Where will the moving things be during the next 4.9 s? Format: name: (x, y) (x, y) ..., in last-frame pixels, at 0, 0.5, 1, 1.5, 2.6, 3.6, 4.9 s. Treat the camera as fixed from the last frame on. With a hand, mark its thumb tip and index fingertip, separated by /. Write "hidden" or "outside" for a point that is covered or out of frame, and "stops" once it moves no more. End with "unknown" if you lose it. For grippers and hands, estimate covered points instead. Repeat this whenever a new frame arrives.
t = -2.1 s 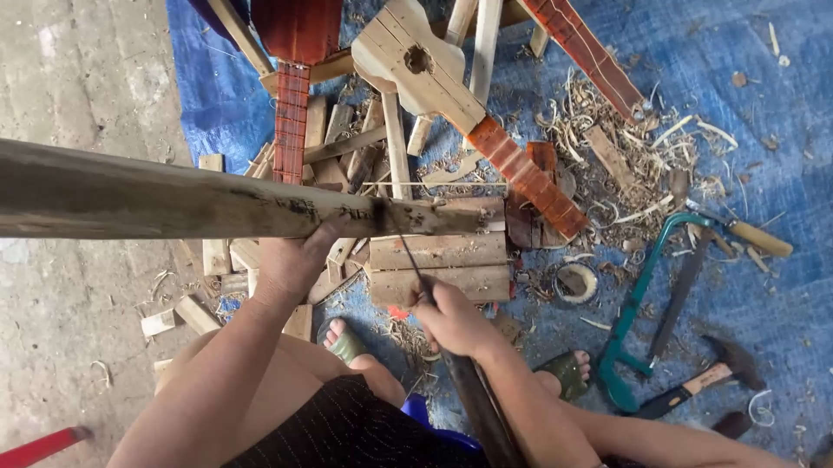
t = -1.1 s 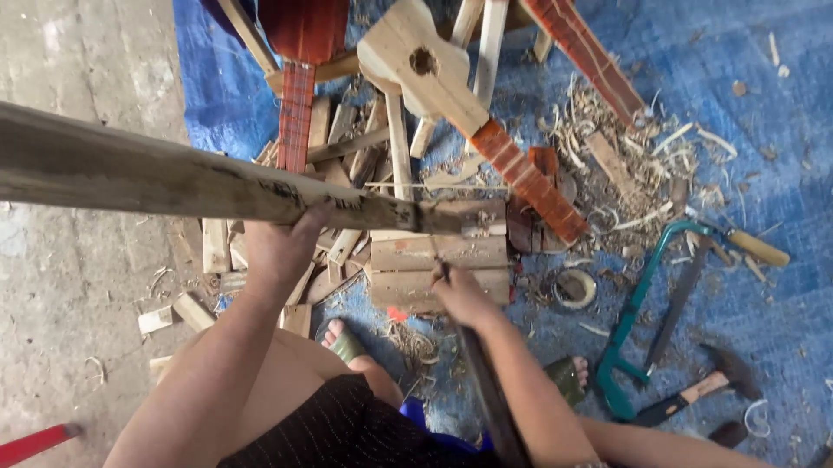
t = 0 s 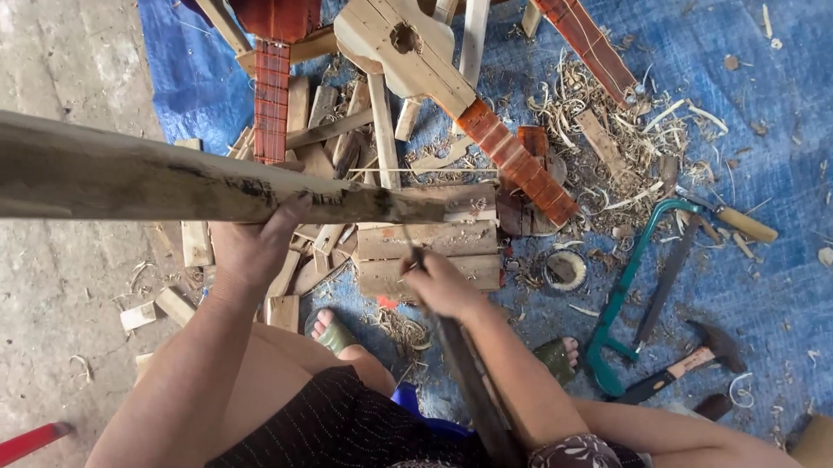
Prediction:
long wooden slat with dark marks: (241, 190) (247, 204) (238, 190) (232, 186) (234, 182) (219, 175) (209, 201)
long-handled machete: (429, 286) (421, 311) (427, 289) (435, 286) (441, 278) (448, 278) (413, 339)
left hand: (315, 197)/(305, 179) (321, 212)/(314, 192) (305, 194)/(291, 170) (305, 203)/(292, 173) (315, 194)/(293, 169) (311, 187)/(290, 167) (289, 198)/(269, 171)
right hand: (408, 280)/(402, 281) (400, 318)/(390, 315) (406, 285)/(400, 285) (418, 281)/(410, 282) (418, 264)/(419, 275) (424, 264)/(430, 287) (384, 348)/(373, 349)

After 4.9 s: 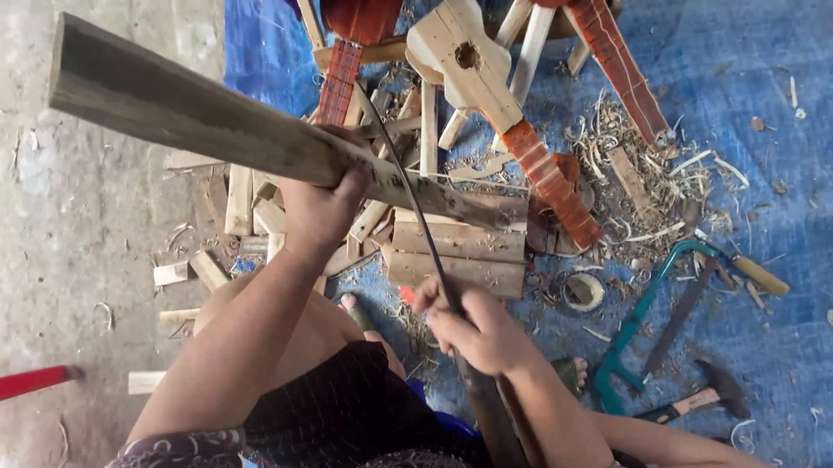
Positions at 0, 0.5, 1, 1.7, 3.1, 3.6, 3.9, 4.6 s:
long wooden slat with dark marks: (306, 153) (305, 157) (298, 164) (299, 174) (305, 165) stops
long-handled machete: (456, 312) (453, 306) (476, 290) (468, 299) (453, 312) (460, 294) (483, 288) (479, 280)
left hand: (371, 164)/(361, 137) (369, 162)/(372, 143) (365, 172)/(362, 156) (369, 181)/(354, 155) (356, 168)/(339, 140) (360, 174)/(338, 145) (365, 179)/(344, 153) (354, 175)/(330, 145)
right hand: (428, 315)/(416, 316) (429, 310)/(420, 312) (454, 284)/(446, 285) (444, 291)/(440, 306) (435, 316)/(422, 318) (441, 291)/(434, 296) (465, 270)/(464, 289) (458, 276)/(459, 298)

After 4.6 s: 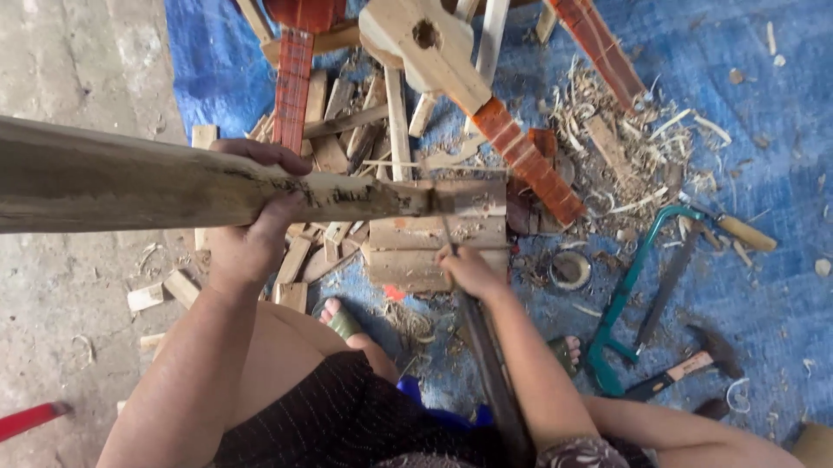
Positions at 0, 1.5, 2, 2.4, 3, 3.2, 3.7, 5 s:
long wooden slat with dark marks: (247, 191) (263, 170) (251, 171) (256, 167) (250, 169) (239, 167) (234, 163) (242, 168)
long-handled machete: (461, 276) (462, 275) (470, 276) (469, 272) (472, 270) (456, 273) (455, 281) (444, 294)
left hand: (302, 189)/(270, 160) (285, 165)/(254, 138) (278, 164)/(248, 135) (276, 159)/(247, 129) (290, 163)/(260, 133) (304, 173)/(284, 118) (292, 158)/(289, 130) (304, 175)/(295, 146)
right hand: (438, 274)/(442, 296) (441, 257)/(443, 280) (448, 260)/(450, 277) (447, 261)/(452, 278) (454, 257)/(460, 275) (434, 261)/(441, 287) (435, 269)/(434, 278) (424, 288)/(420, 296)

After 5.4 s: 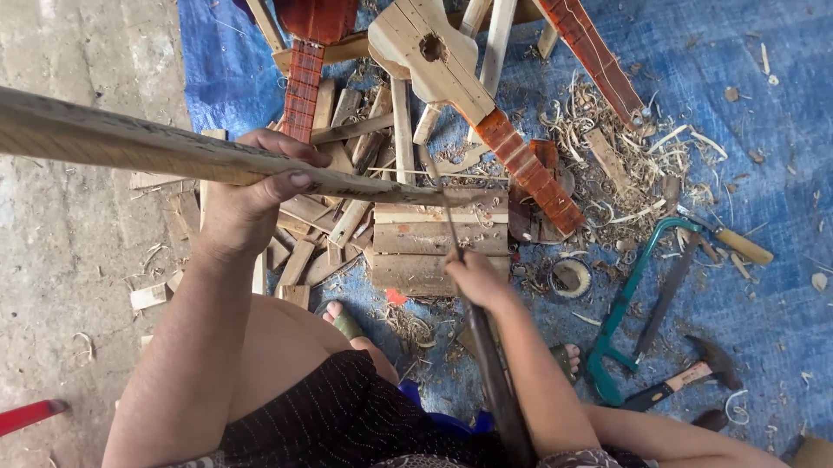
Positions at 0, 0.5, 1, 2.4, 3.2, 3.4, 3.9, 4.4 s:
long wooden slat with dark marks: (254, 166) (255, 166) (243, 169) (245, 143) (243, 146) (246, 147) (259, 153) (256, 149)
long-handled machete: (466, 283) (452, 292) (457, 291) (439, 297) (437, 303) (462, 285) (444, 294) (429, 300)
left hand: (317, 178)/(308, 151) (320, 178)/(314, 152) (329, 183)/(318, 153) (273, 137)/(221, 113) (289, 151)/(225, 117) (284, 152)/(221, 118) (290, 163)/(240, 124) (283, 153)/(239, 124)
right hand: (446, 274)/(441, 279) (431, 283)/(425, 290) (433, 288)/(429, 291) (417, 288)/(424, 298) (413, 295)/(418, 308) (442, 275)/(443, 289) (427, 284)/(423, 297) (404, 293)/(412, 308)

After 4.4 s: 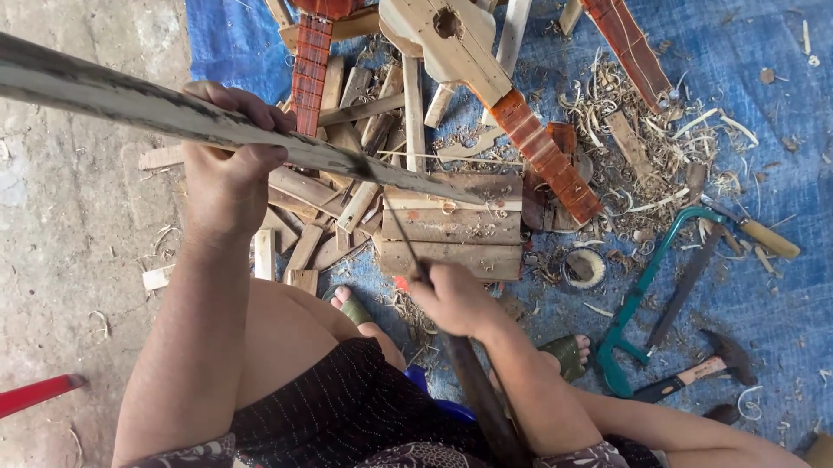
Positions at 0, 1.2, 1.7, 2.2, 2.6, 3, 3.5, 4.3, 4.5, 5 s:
long wooden slat with dark marks: (254, 138) (255, 118) (244, 119) (378, 89) (455, 129) (447, 136) (457, 151) (301, 117) (268, 69) (338, 89)
long-handled machete: (435, 294) (448, 277) (483, 270) (499, 277) (489, 284) (503, 281) (513, 287) (525, 292) (534, 289) (502, 316)
left hand: (283, 143)/(235, 111) (289, 102)/(229, 98) (281, 113)/(219, 86) (418, 164)/(416, 143) (424, 126)/(441, 119) (453, 187)/(455, 173) (314, 251)/(332, 250) (223, 96)/(226, 85) (220, 43)/(228, 39) (384, 136)/(386, 121)
right hand: (410, 286)/(417, 301) (425, 269)/(428, 276) (460, 257)/(463, 273) (465, 261)/(478, 259) (468, 264)/(459, 252) (486, 247)/(464, 228) (504, 248)/(477, 236) (503, 259)/(500, 285) (520, 269)/(514, 279) (473, 293)/(461, 255)

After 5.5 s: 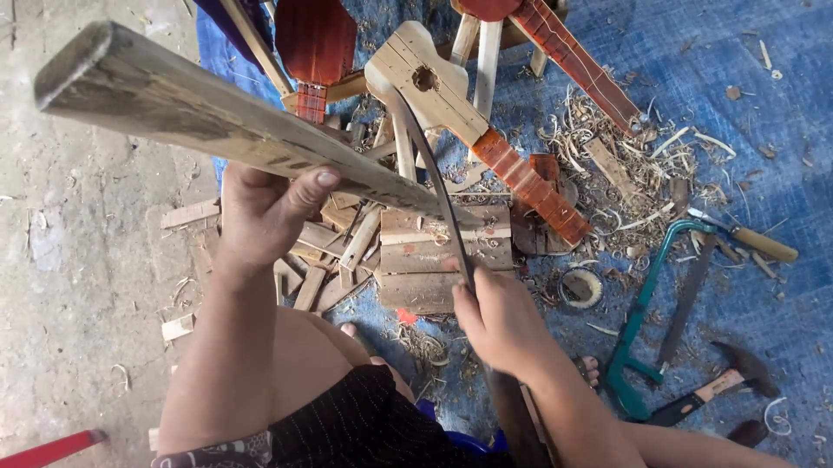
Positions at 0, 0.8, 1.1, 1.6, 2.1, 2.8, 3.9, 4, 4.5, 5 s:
long wooden slat with dark marks: (286, 146) (295, 150) (297, 151) (278, 149) (278, 161) (260, 149) (252, 155) (253, 157) (260, 158) (274, 155)
long-handled machete: (479, 309) (475, 308) (478, 336) (476, 333) (480, 337) (441, 337) (444, 313) (445, 309) (442, 305) (454, 300)
left hand: (335, 170)/(336, 168) (361, 172)/(361, 174) (355, 182)/(359, 175) (325, 161)/(324, 158) (320, 180)/(323, 170) (304, 153)/(260, 131) (270, 117)/(226, 126) (262, 112)/(220, 127) (238, 129)/(211, 124) (237, 123)/(208, 112)
right hand: (452, 288)/(443, 281) (455, 291)/(448, 289) (455, 309)/(438, 298) (454, 315)/(440, 305) (460, 314)/(444, 306) (424, 317)/(414, 308) (425, 302)/(422, 303) (429, 298)/(426, 299) (426, 291)/(424, 297) (436, 288)/(437, 296)

